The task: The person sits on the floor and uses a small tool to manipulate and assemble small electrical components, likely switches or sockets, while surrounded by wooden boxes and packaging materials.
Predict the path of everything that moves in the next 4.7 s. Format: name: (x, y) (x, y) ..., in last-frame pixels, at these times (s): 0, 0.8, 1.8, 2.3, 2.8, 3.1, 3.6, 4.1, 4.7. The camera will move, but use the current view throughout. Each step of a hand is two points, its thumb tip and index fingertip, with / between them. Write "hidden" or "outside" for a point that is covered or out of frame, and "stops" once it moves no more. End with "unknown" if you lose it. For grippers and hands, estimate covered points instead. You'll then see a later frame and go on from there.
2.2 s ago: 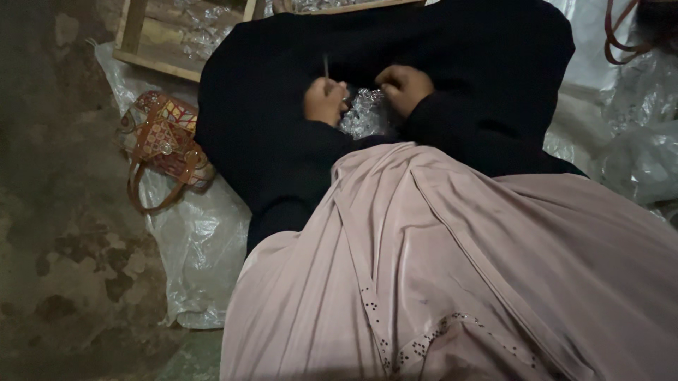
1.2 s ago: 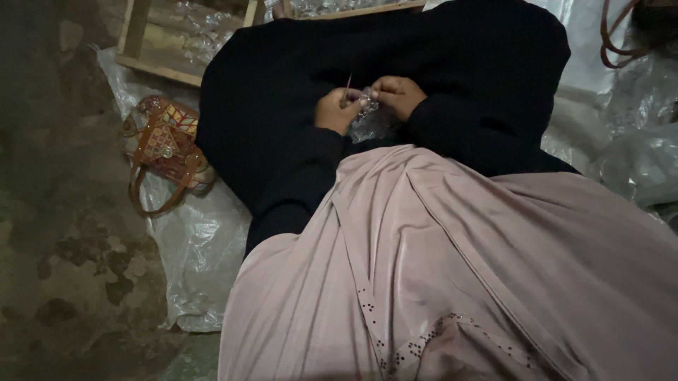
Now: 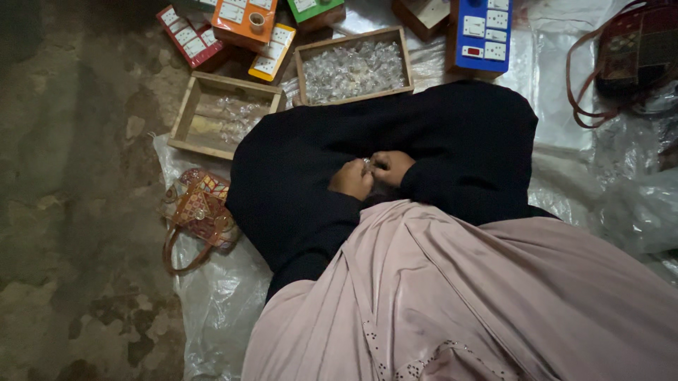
right hand: (372, 173)/(371, 168) (380, 154)/(382, 153) (378, 170)/(374, 166) (369, 166)/(372, 166) (368, 173)/(371, 172) (368, 175)/(370, 173) (372, 175)/(370, 173) (373, 168)/(366, 163) (369, 168)/(369, 170)

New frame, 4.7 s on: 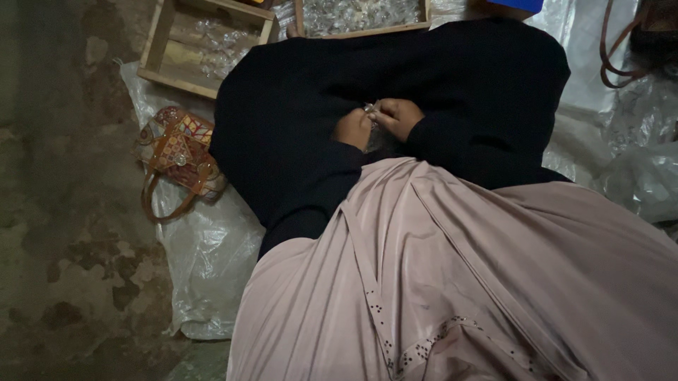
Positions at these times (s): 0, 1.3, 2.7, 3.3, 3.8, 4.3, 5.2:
thin metal hand tool: hidden (362, 105) (355, 102) (356, 101) (335, 95) (336, 96) (357, 113)
left hand: (366, 115)/(365, 119) (370, 116)/(369, 107) (356, 113)/(352, 111) (367, 110)/(364, 107) (346, 107)/(351, 100) (353, 112)/(351, 105) (369, 123)/(366, 121)
right hand: (375, 115)/(374, 117) (373, 123)/(377, 120) (379, 110)/(379, 111) (374, 109)/(370, 109) (375, 121)/(369, 103) (378, 102)/(379, 97) (374, 117)/(373, 115)

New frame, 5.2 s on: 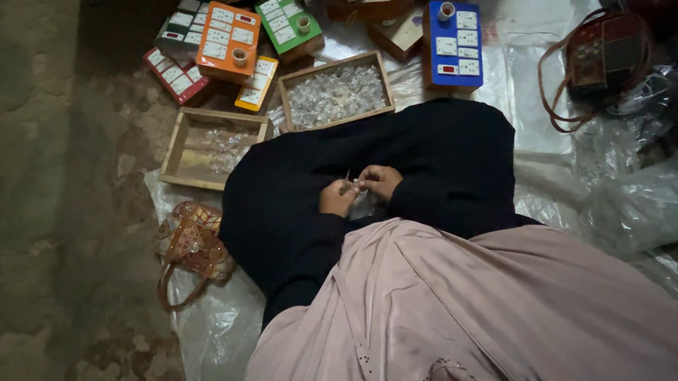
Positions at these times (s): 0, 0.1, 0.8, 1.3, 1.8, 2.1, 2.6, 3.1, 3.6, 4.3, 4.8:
right hand: (360, 184)/(360, 182) (361, 183)/(360, 181) (360, 184)/(359, 181) (358, 185)/(355, 181) (362, 186)/(362, 185) (359, 186)/(357, 178) (363, 184)/(364, 180) (359, 186)/(359, 181) (361, 187)/(361, 184) (364, 168)/(364, 171) (364, 180)/(360, 175)

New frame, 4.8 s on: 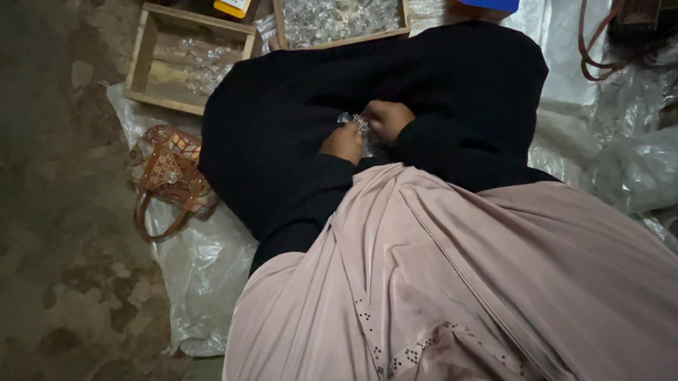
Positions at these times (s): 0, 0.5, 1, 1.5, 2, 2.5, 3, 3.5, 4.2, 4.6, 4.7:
left hand: (357, 133)/(356, 131) (356, 127)/(355, 125) (352, 129)/(349, 131) (359, 119)/(352, 112) (360, 128)/(359, 121) (361, 127)/(365, 122) (348, 112)/(354, 111) (356, 119)/(356, 114) (359, 125)/(353, 123) stops
right hand: (369, 122)/(365, 115) (360, 122)/(358, 112) (364, 134)/(368, 132) (367, 113)/(368, 117) (364, 119)/(362, 121) (373, 98)/(372, 101) (370, 104)/(369, 103) (364, 115)/(367, 111) (361, 117)/(359, 116) (366, 112)/(365, 113) (367, 112)/(366, 113)

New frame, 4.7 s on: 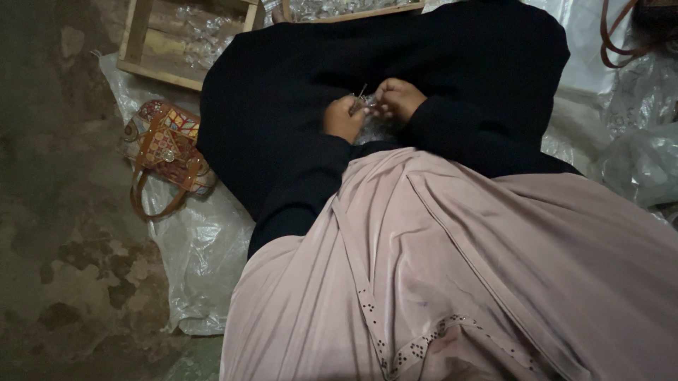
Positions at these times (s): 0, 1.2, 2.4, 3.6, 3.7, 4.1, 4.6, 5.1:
thin metal hand tool: (359, 97) (337, 88) (336, 90) (356, 102) (355, 103) (349, 99) (352, 95) (354, 94)
left hand: (366, 109)/(365, 107) (353, 99)/(352, 100) (353, 100)/(354, 96) (361, 111)/(359, 107) (362, 111)/(361, 108) (358, 107)/(360, 106) (367, 104)/(362, 102) (364, 105)/(362, 105)
right hand: (377, 97)/(376, 98) (380, 93)/(376, 89) (374, 94)/(370, 86) (375, 110)/(375, 109) stops

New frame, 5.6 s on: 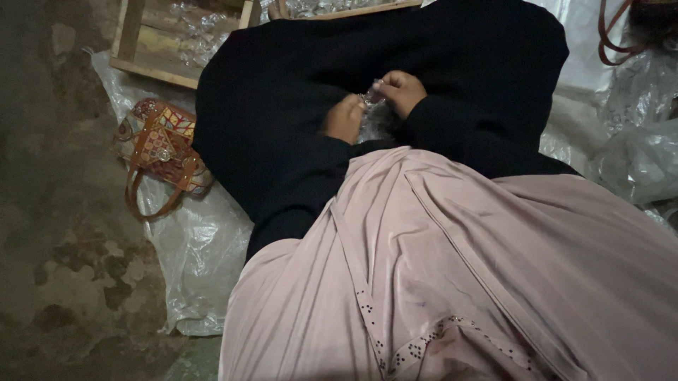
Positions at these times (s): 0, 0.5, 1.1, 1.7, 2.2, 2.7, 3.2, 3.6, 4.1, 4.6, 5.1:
thin metal hand tool: hidden hidden hidden (356, 96) (352, 91) (345, 92) (346, 91) (350, 92) (351, 92) (346, 94) (326, 83)
left hand: (359, 104)/(361, 104) (364, 112)/(364, 108) (364, 105)/(360, 107) (365, 109)/(360, 104) (360, 106)/(358, 101) (351, 101)/(349, 98) (352, 104)/(351, 102) (360, 106)/(359, 101) (360, 102)/(359, 103) (359, 101)/(358, 95) (345, 95)/(343, 94)
right hand: (378, 86)/(379, 90) (375, 98)/(372, 96) (371, 100)/(372, 101) (368, 115)/(374, 109) (369, 104)/(371, 107) (370, 105)/(372, 106) (372, 102)/(373, 101) (368, 109)/(368, 106) (366, 111)/(367, 108) (376, 101)/(368, 82) (385, 91)/(379, 61)

